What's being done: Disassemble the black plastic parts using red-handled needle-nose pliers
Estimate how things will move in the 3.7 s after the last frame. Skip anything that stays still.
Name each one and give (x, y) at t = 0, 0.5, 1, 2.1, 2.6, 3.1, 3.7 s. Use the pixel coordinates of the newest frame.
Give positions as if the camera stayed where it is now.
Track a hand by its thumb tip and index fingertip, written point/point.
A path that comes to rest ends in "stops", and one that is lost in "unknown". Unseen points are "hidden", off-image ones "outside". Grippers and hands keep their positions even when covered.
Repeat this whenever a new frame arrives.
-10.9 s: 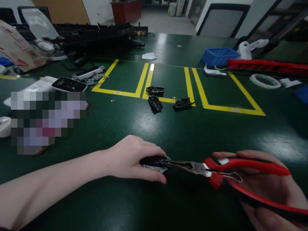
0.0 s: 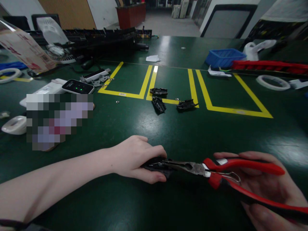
red-handled needle-nose pliers: hidden hidden hidden (227, 173) hidden hidden (233, 153)
left hand: (168, 182)/(161, 161) (169, 182)/(163, 161) (167, 186)/(164, 162) (169, 183)/(166, 162) (169, 181)/(166, 161) (167, 183)/(167, 162) (161, 176)/(171, 158)

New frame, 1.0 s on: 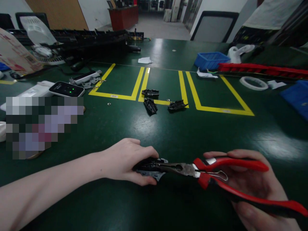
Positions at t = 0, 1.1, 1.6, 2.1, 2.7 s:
red-handled needle-nose pliers: hidden (212, 168) hidden hidden (218, 149)
left hand: (158, 185)/(156, 162) (159, 182)/(157, 161) (160, 180)/(158, 160) (158, 183)/(159, 162) (153, 175)/(163, 157)

